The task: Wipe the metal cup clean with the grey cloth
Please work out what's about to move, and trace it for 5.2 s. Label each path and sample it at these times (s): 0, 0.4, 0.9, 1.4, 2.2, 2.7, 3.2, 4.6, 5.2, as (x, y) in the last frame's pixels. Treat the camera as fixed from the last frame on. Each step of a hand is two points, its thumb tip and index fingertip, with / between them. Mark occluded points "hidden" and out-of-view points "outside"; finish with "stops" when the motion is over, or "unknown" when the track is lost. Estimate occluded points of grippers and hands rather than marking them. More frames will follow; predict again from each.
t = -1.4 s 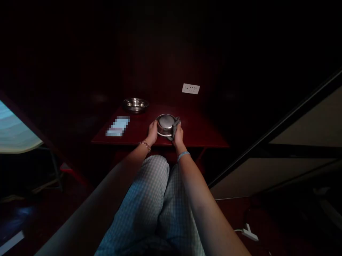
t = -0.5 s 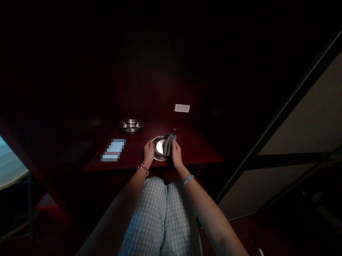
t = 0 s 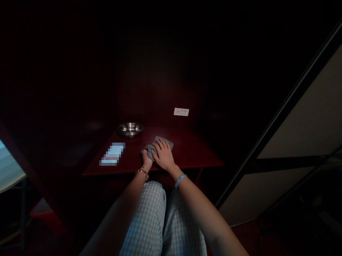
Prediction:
small steel bowl-shaped cup: (157, 154) (156, 157) (158, 155) (161, 153) (165, 149) (164, 148) (163, 141) (167, 145) (168, 142)
grey cloth: (159, 146) (155, 147) (161, 150) (166, 150) (173, 150) (174, 147) (170, 148) (176, 147) (174, 148)
left hand: (151, 147)/(152, 148) (153, 146)/(154, 147) (150, 146)/(153, 151) (152, 145)/(153, 151) (155, 140)/(158, 145) (152, 145)/(157, 147) (156, 144)/(160, 142) (156, 143)/(163, 141) (162, 143)/(167, 142)
right hand: (153, 151)/(151, 144) (156, 145)/(157, 141) (164, 151)/(166, 143) unknown

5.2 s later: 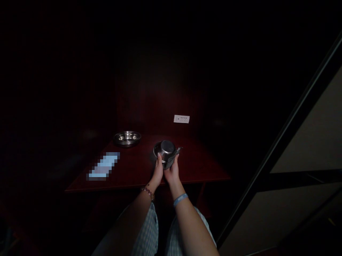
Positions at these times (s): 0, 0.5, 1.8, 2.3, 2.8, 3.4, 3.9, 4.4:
small steel bowl-shaped cup: (165, 151) (163, 154) (160, 155) (162, 152) (164, 150) (160, 158) (160, 159) (161, 154)
left hand: (158, 153)/(164, 152) (151, 155)/(156, 152) (148, 154)/(154, 152) unknown

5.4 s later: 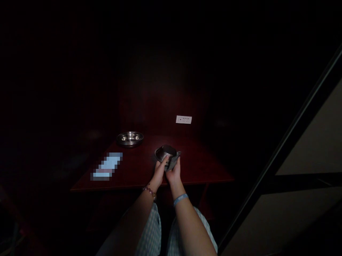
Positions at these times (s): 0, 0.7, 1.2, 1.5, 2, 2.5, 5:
small steel bowl-shaped cup: (166, 154) (162, 159) (163, 157) (159, 156) (159, 158) hidden (157, 156)
grey cloth: (173, 161) (172, 162) (172, 160) (168, 160) (174, 156) (161, 154) (181, 152)
left hand: (166, 155)/(167, 153) (149, 157)/(156, 152) (151, 155)/(159, 152) (148, 156)/(155, 151) (146, 157)/(154, 150) (156, 155)/(160, 151) (149, 155)/(157, 151)
right hand: (177, 155)/(171, 154) (175, 153)/(168, 151) (176, 154)/(168, 151) (173, 154)/(169, 152) (181, 151)/(174, 152) (158, 159)/(159, 148) (187, 155)/(182, 149)

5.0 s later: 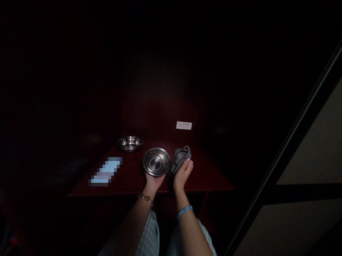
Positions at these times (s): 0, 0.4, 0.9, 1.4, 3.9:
small steel bowl-shaped cup: (157, 162) (163, 169) (166, 167) (165, 161) (156, 160)
grey cloth: (181, 158) (172, 155) (169, 162) (158, 168) (155, 165)
left hand: (148, 161)/(157, 157) (157, 160)/(164, 158) (158, 159)/(164, 157) (153, 159)/(159, 156) (152, 161)/(158, 159)
right hand: (186, 162)/(182, 155) (169, 161)/(168, 153) (170, 164)/(167, 158) (159, 169)/(156, 163) (159, 166)/(157, 158)

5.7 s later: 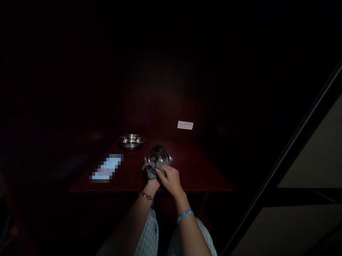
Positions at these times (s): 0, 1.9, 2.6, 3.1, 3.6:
small steel bowl-shaped cup: (160, 158) (164, 157) (157, 159) (162, 165) (165, 166)
grey cloth: (153, 169) (157, 167) (169, 165) (174, 160) (164, 166)
left hand: (148, 157)/(158, 156) (156, 156)/(161, 155) (145, 154)/(154, 152) (155, 155)/(161, 155) (158, 156)/(164, 157)
right hand: (157, 168)/(156, 171) (158, 166)/(157, 158) (174, 162)/(172, 158) (174, 162)/(174, 157) (166, 167)/(164, 161)

